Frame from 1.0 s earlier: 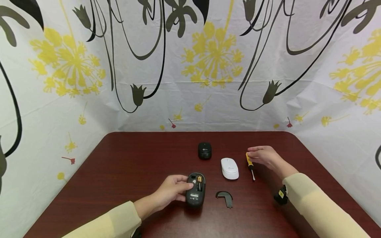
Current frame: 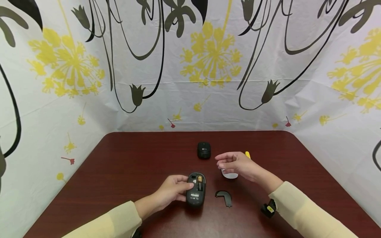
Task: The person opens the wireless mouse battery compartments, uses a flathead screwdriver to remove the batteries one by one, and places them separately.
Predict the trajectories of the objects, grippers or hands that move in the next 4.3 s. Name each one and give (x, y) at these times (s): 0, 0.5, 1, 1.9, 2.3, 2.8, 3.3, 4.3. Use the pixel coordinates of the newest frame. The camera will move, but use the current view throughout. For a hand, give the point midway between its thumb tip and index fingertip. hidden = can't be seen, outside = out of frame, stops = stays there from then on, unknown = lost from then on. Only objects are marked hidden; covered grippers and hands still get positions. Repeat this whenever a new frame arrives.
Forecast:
black and gold battery: (200, 184) (201, 184) (202, 187) (202, 189) (201, 188) (202, 182) (205, 173) (227, 176)
right hand: (222, 162) (210, 176) (206, 181) (205, 185) (204, 183) (204, 178) (208, 168) (227, 170)

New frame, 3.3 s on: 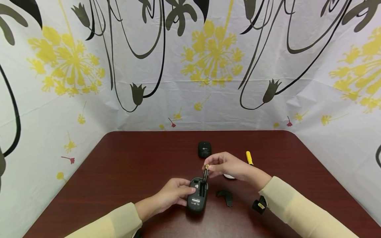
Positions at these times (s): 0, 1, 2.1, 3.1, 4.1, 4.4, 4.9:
dark gray mouse with open battery compartment: (197, 194) (195, 193) (187, 185) (156, 162) (128, 158) (125, 159) (122, 160)
black and gold battery: (206, 173) (228, 177) (239, 192) (239, 194) stops
left hand: (199, 189) (197, 189) (187, 180) (155, 158) (127, 153) (124, 154) (122, 156)
right hand: (209, 168) (228, 170) (240, 188) (240, 190) stops

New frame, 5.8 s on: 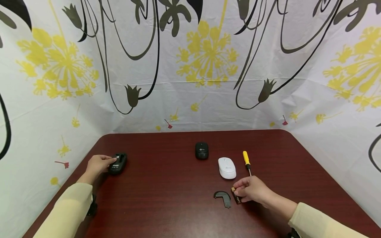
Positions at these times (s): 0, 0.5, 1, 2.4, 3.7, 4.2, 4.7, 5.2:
left hand: (117, 160) (117, 160) (115, 159) (158, 152) (216, 170) (222, 171) (225, 171) (227, 170)
right hand: (238, 192) (238, 191) (238, 191) (243, 169) (239, 170) stops

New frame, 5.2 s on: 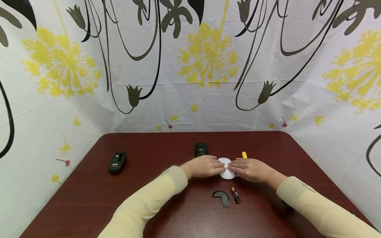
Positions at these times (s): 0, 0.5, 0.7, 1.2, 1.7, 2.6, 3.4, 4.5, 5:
white wireless mouse: (226, 169) (226, 169) (226, 169) (225, 166) (221, 163) (211, 170) (207, 175) (203, 179) (200, 179)
left hand: (226, 170) (227, 170) (226, 169) (224, 166) (221, 163) (209, 166) (205, 165) (200, 171) (200, 174)
right hand: (235, 171) (235, 172) (235, 172) (235, 168) (232, 163) (220, 165) (216, 165) (212, 169) (209, 167)

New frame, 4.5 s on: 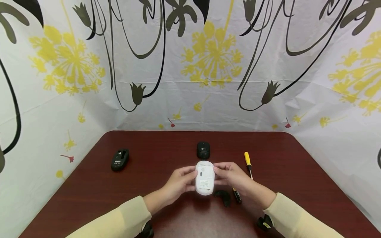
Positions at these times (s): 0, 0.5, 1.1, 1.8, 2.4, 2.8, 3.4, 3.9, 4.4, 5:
white wireless mouse: (205, 178) (202, 178) (201, 180) (202, 180) (201, 183) (200, 183) stops
white battery cover: (207, 166) (205, 166) (204, 168) (205, 168) (204, 162) (207, 156) (214, 153) (213, 162) (210, 173) (210, 177)
left hand: (202, 170) (202, 173) (202, 174) (202, 175) (201, 177) (200, 177) stops
right hand: (214, 168) (211, 167) (205, 171) (205, 170) (206, 164) (210, 155) (220, 153) (218, 162) (214, 173) (213, 177)

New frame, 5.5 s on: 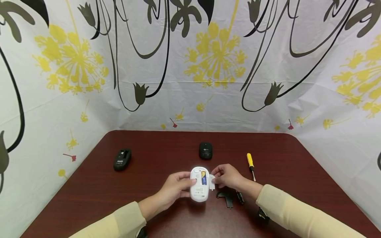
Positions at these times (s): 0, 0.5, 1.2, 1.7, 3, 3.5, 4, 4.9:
right hand: (215, 179) (216, 180) (216, 180) (221, 172) (255, 151) (256, 155) (254, 158) (253, 158)

